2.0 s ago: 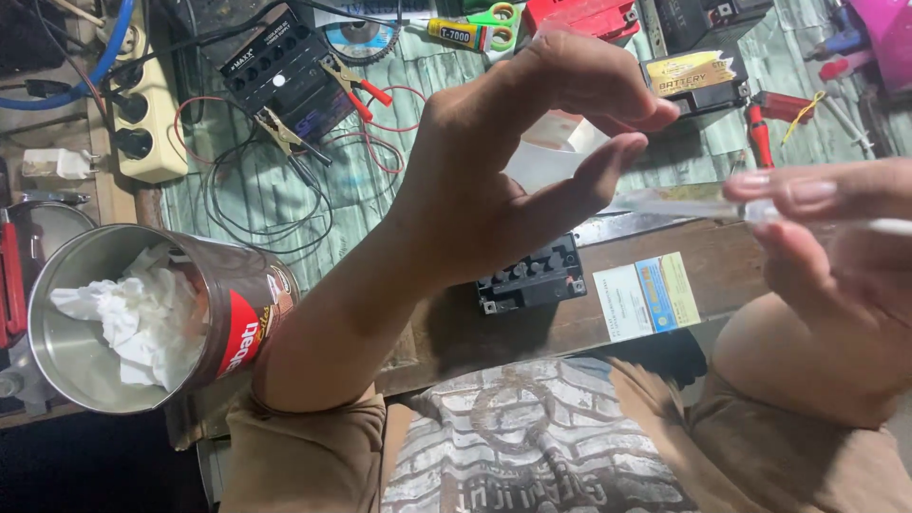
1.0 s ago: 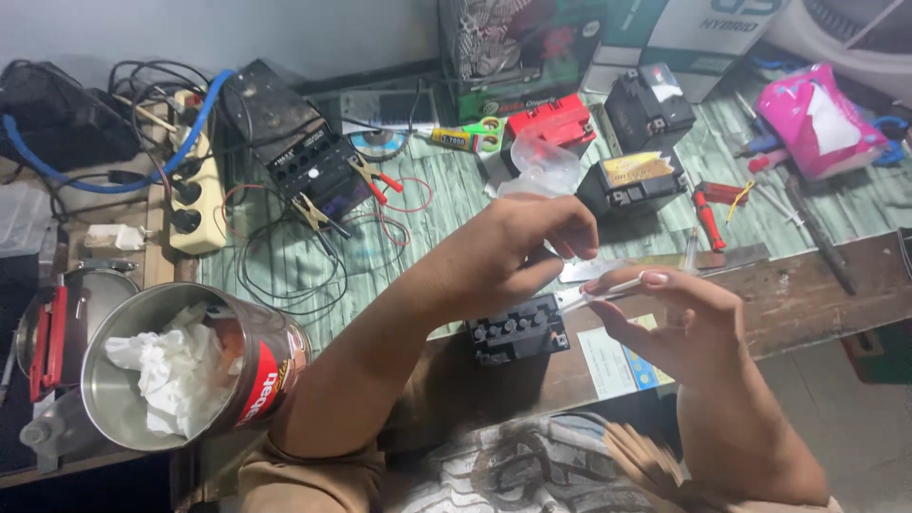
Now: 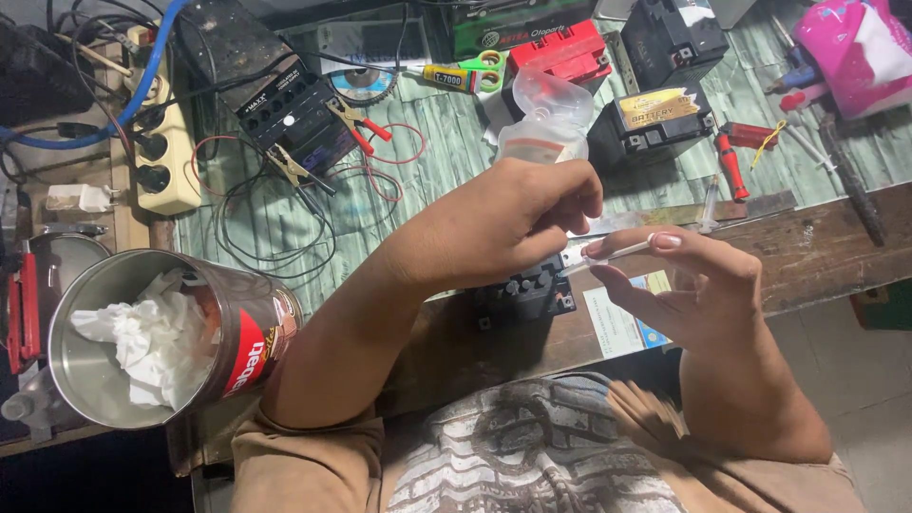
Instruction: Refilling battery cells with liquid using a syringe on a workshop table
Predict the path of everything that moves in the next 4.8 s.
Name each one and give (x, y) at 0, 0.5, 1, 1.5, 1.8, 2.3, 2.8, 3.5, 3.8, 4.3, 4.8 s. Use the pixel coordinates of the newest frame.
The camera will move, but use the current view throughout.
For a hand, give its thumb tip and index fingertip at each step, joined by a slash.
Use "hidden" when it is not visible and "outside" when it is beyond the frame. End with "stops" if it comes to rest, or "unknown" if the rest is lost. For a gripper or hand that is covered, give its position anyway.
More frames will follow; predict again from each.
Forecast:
left hand: (557, 230)/(589, 219) (578, 254)/(597, 230) (576, 259)/(607, 230) (591, 258)/(608, 227) (599, 263)/(611, 223) (600, 265)/(612, 227) (601, 267)/(611, 227) (604, 268)/(609, 227) (613, 272)/(609, 227) (611, 270)/(609, 230) (602, 271)/(612, 231)

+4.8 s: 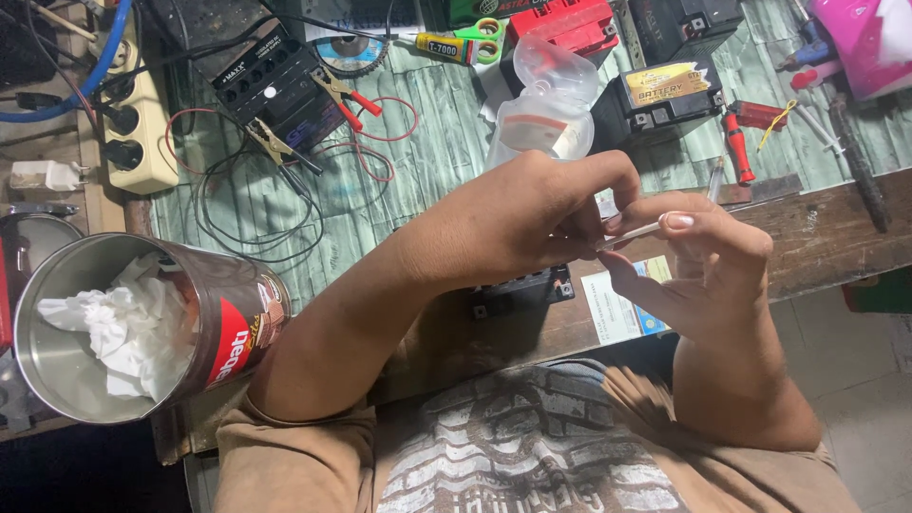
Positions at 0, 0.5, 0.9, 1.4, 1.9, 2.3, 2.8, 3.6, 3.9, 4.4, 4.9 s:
right hand: (603, 262)/(678, 228) (600, 261)/(667, 229) (600, 263)/(657, 227) (599, 262)/(652, 228) (597, 257)/(649, 230) (600, 258)/(647, 230) (602, 256)/(647, 234) (602, 257)/(637, 235) (601, 254)/(632, 236) (599, 252)/(625, 239) (599, 251)/(621, 242)

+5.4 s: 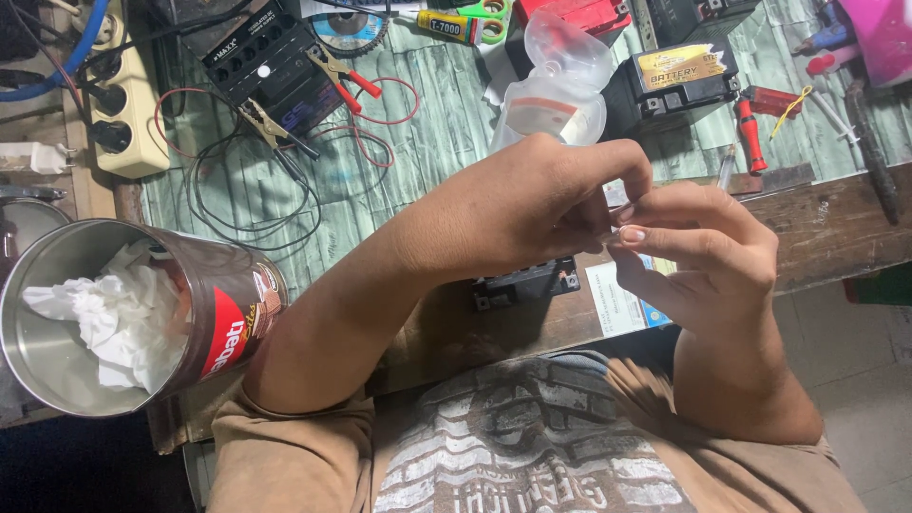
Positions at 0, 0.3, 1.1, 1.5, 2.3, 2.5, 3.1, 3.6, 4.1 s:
thin clear syringe with white plunger: (611, 234) (611, 234) (610, 235) (629, 221) (600, 35) (574, 49) (561, 64) (555, 75) (558, 71)
left hand: (603, 249)/(629, 207) (602, 248)/(628, 209) (605, 249)/(628, 212) (622, 227)/(658, 183) (584, 59)/(579, 12) (569, 72)/(565, 21) (559, 80)/(556, 24) (546, 100)/(548, 59) (552, 101)/(540, 65)
right hand: (608, 241)/(627, 237) (608, 240)/(626, 240) (608, 249)/(623, 247) (634, 216)/(653, 215) (600, 12)/(638, 15) (589, 42)/(590, 44) (575, 66)/(577, 63) (569, 56)/(575, 68) (569, 45)/(590, 66)

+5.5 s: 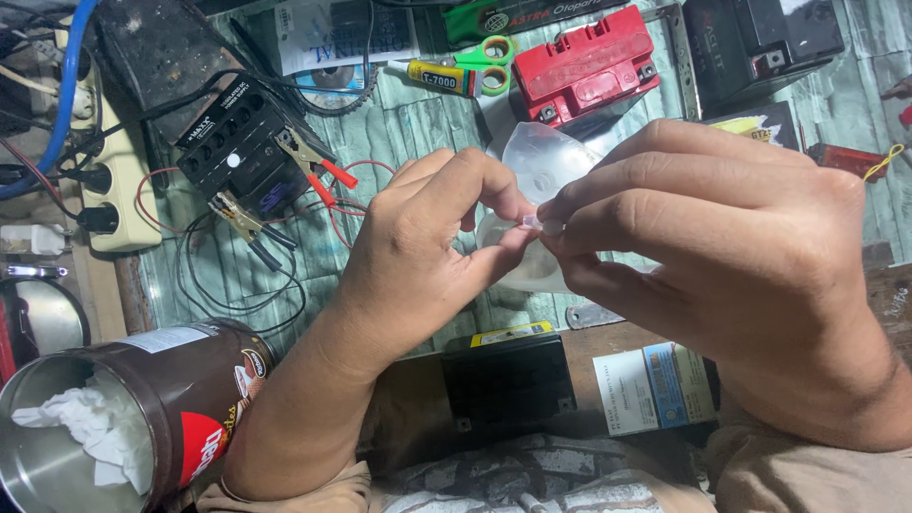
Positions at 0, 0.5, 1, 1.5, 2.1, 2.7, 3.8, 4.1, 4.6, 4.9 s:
left hand: (532, 223)/(508, 215) (528, 225)/(504, 215) (529, 225)/(508, 214) (526, 228)/(507, 216) (527, 227)/(506, 213) (527, 226)/(503, 214) (526, 226)/(503, 214) (528, 226)/(509, 213) (541, 251)/(500, 233) (543, 246)/(482, 246)
right hand: (535, 224)/(572, 239) (534, 215)/(566, 226) (533, 228)/(570, 232) (533, 228)/(569, 227) (540, 232)/(578, 232) (548, 234)/(592, 233) (562, 249)/(608, 243) (569, 246)/(617, 233) (563, 249)/(584, 190) (544, 263)/(561, 186)

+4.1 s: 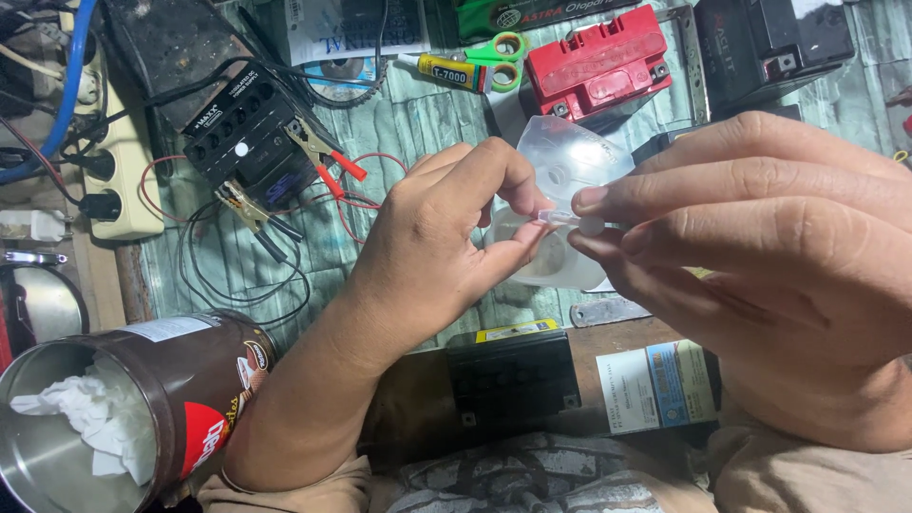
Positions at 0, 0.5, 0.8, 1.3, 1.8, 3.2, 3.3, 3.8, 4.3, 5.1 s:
thin clear syringe with white plunger: (556, 217) (555, 231) (551, 234) (567, 252) (814, 400) (613, 445) (613, 445) (606, 438) (606, 425) (608, 420)
left hand: (541, 222)/(524, 208) (560, 246)/(517, 227) (561, 241)/(502, 239) (551, 276)/(482, 247) (526, 350)/(472, 346) (558, 381)/(504, 382) (556, 380)/(506, 385) (558, 383)/(511, 386) stops
right hand: (590, 240)/(640, 228) (582, 244)/(610, 184) (559, 258)/(583, 181) (569, 249)/(661, 174) (851, 415)/(834, 413) (604, 428)/outside (603, 427)/outside (604, 422)/(713, 511) (608, 410)/(712, 471) (603, 403)/(696, 451)

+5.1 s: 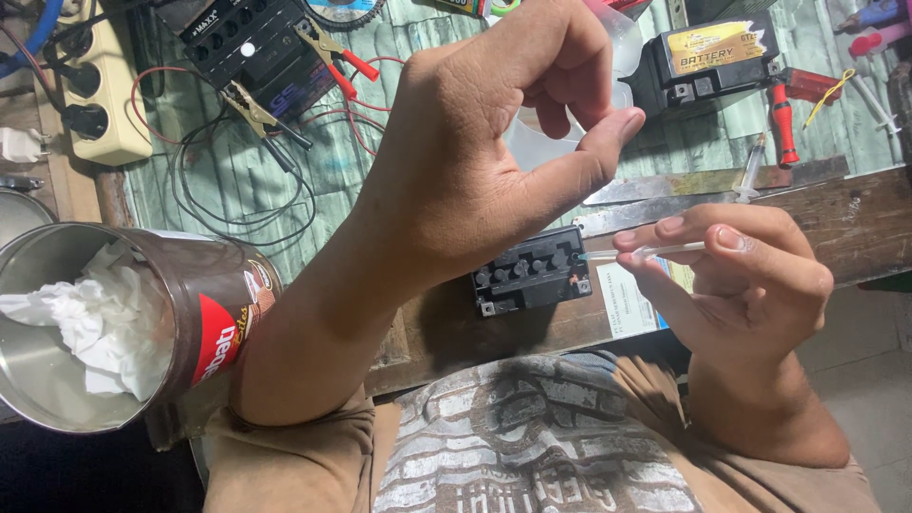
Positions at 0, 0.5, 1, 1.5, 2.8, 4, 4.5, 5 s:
right hand: (624, 254)/(726, 239) (629, 251)/(719, 243) (625, 252)/(713, 250) (623, 257)/(697, 255) (629, 257)/(679, 259) (629, 257)/(664, 263) (623, 253)/(651, 261) (635, 250)/(664, 263)

